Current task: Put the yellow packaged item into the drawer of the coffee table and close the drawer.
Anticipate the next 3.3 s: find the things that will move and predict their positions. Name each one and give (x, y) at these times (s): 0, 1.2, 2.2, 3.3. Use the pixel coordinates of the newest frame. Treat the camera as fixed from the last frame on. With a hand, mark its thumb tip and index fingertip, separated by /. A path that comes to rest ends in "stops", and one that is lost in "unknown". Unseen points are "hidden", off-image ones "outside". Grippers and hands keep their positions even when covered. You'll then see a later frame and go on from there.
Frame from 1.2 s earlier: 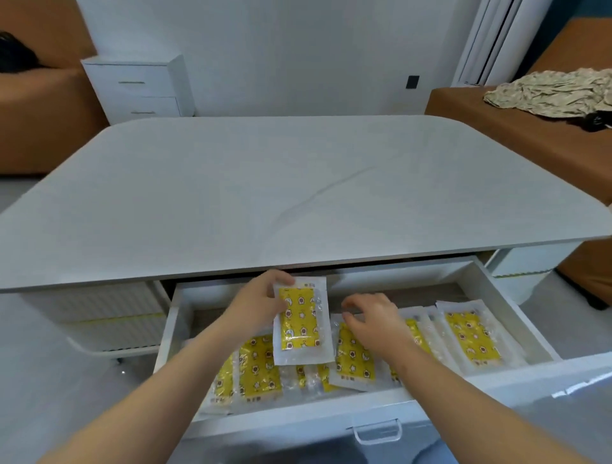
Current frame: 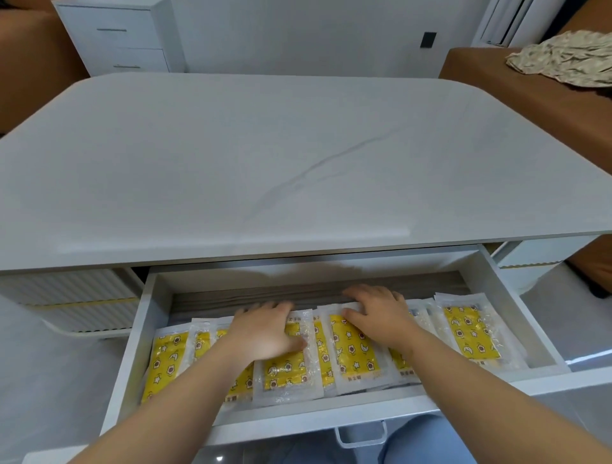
white coffee table drawer: (342, 368) (338, 384) (328, 297) (317, 280)
left hand: (309, 335)/(296, 296) (335, 436)/(340, 369) (310, 278)/(298, 230) (281, 290)/(283, 249)
right hand: (341, 305)/(339, 288) (366, 421)/(363, 396) (334, 277)/(335, 231) (346, 288)/(347, 238)

